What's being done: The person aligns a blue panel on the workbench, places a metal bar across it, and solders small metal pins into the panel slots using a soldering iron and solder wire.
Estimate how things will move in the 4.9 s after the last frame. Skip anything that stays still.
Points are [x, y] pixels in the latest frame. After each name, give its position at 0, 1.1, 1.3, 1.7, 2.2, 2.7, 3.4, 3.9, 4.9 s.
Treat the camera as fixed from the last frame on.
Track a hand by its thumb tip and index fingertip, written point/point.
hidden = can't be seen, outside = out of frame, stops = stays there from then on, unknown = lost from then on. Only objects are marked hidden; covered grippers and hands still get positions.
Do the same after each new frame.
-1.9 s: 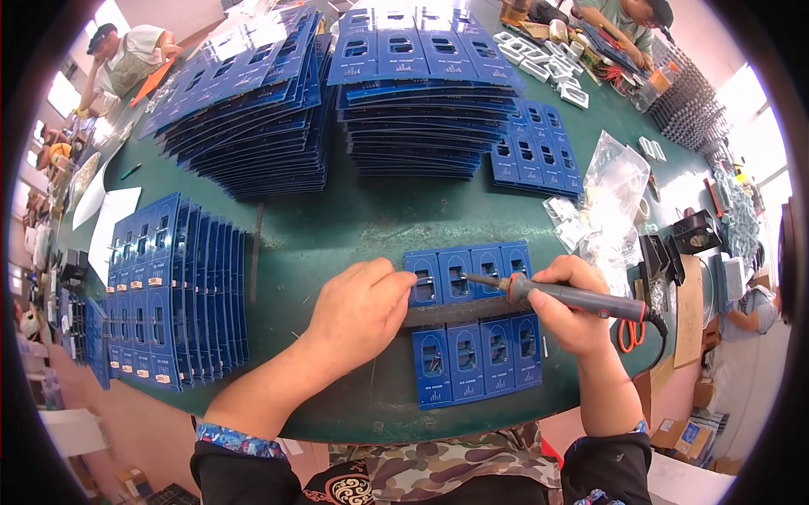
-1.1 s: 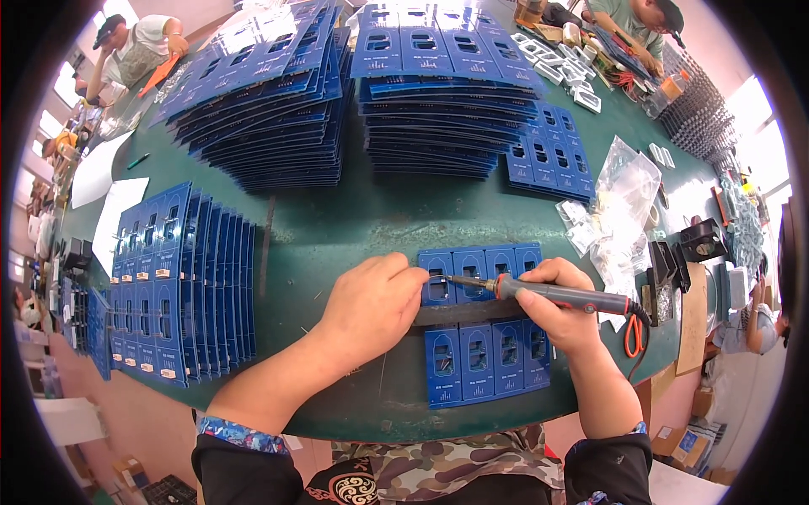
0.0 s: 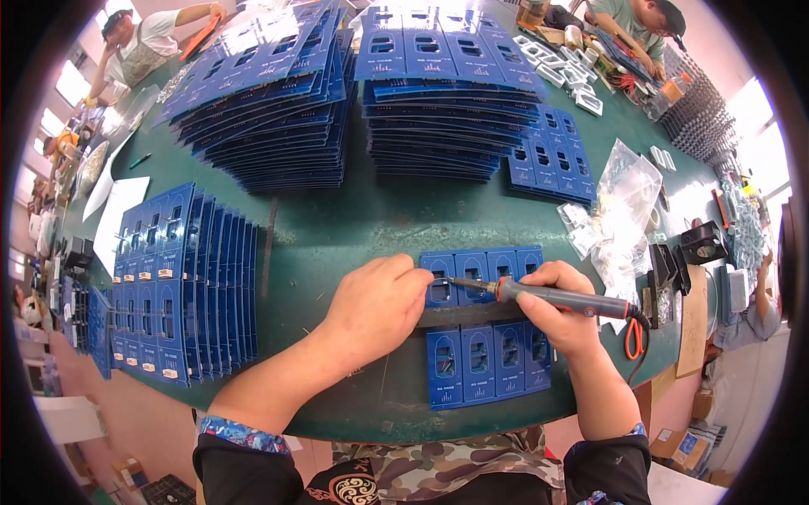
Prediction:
short solder wire: [439, 280] [440, 283] [440, 282] [440, 281] [441, 282] [441, 281] [440, 283] [459, 300] [434, 281]
left hand: [421, 291]/[424, 282] [421, 294]/[426, 285] [422, 294]/[427, 284] [420, 293]/[425, 282] [420, 295]/[427, 283] [421, 293]/[427, 281] [422, 293]/[428, 282] [441, 306]/[443, 295] [412, 293]/[416, 283]

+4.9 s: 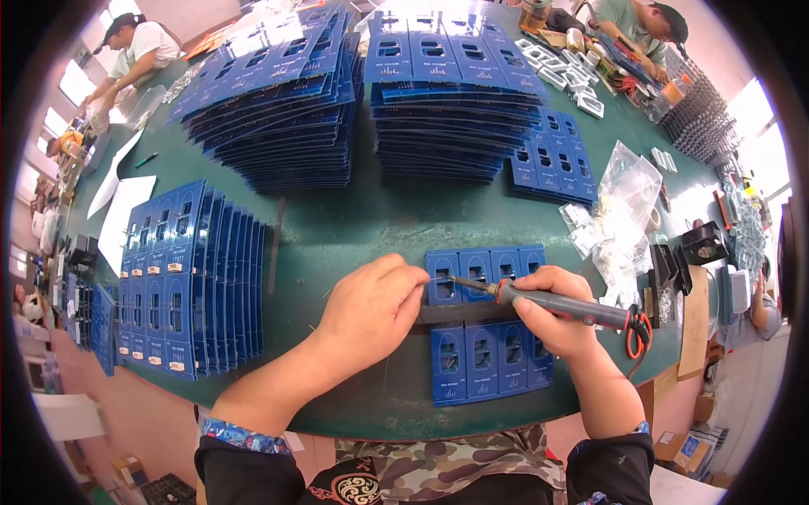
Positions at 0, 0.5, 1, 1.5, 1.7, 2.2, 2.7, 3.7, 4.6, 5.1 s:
gray soldering iron: [547, 300] [546, 302] [541, 301] [593, 304] [654, 316] [696, 351] [598, 359] [653, 247] [543, 308] [543, 309]
left hand: [417, 291]/[420, 281] [418, 291]/[422, 283] [418, 290]/[422, 282] [424, 293]/[428, 285] [415, 295]/[419, 288] [411, 293]/[412, 288] [474, 372]/[469, 363] [417, 290]/[422, 280] [424, 293]/[430, 286] unknown
right hand: [516, 305]/[518, 288] [514, 304]/[517, 291] [507, 303]/[512, 291] [570, 307]/[575, 287] [634, 310]/[640, 294] [699, 345]/[703, 340] [576, 369]/[597, 335] [647, 263]/[641, 237] [520, 314]/[533, 300] [517, 313]/[533, 299]

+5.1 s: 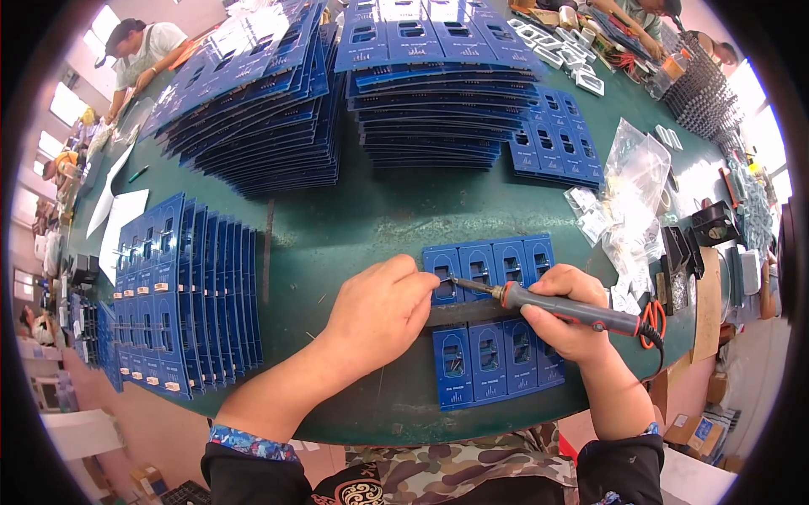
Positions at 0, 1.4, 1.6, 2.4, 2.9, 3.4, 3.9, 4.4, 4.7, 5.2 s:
gray soldering iron: [552, 304] [587, 293] [585, 294] [585, 353] [554, 353] [576, 302] [555, 307] stops
dark flat metal bar: [489, 311] [493, 301] [490, 299] [504, 350] [488, 348] stops
short solder wire: hidden [414, 289] [411, 288] [479, 362] [492, 363] [437, 291] [442, 292] stops
right hand: [525, 310]/[542, 294] [567, 303]/[575, 274] [568, 302]/[575, 278] [547, 365]/[571, 333] [523, 352]/[530, 325] [553, 307]/[555, 289] [533, 310]/[540, 297] [532, 311]/[538, 298] stops

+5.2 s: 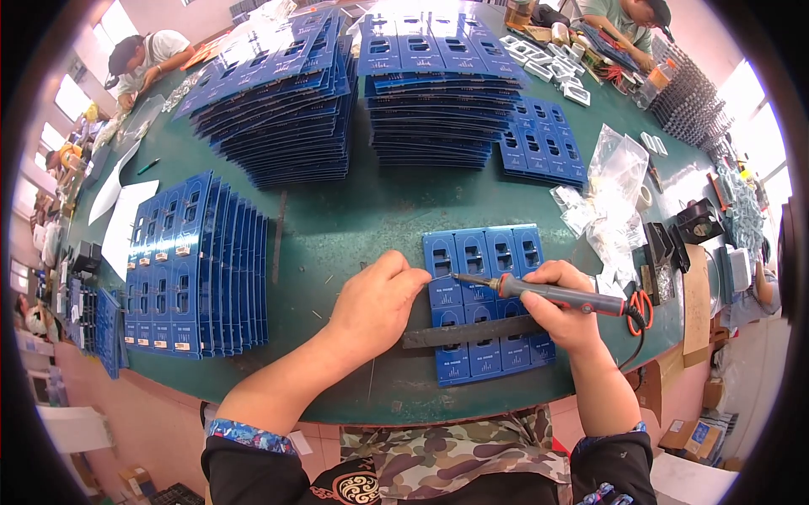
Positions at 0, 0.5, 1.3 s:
gray soldering iron: [544, 292] [543, 292] [569, 320]
short solder wire: [441, 277] [442, 277] [477, 365]
right hand: [523, 296]/[530, 283] [523, 297]/[529, 284] [552, 336]/[558, 299]

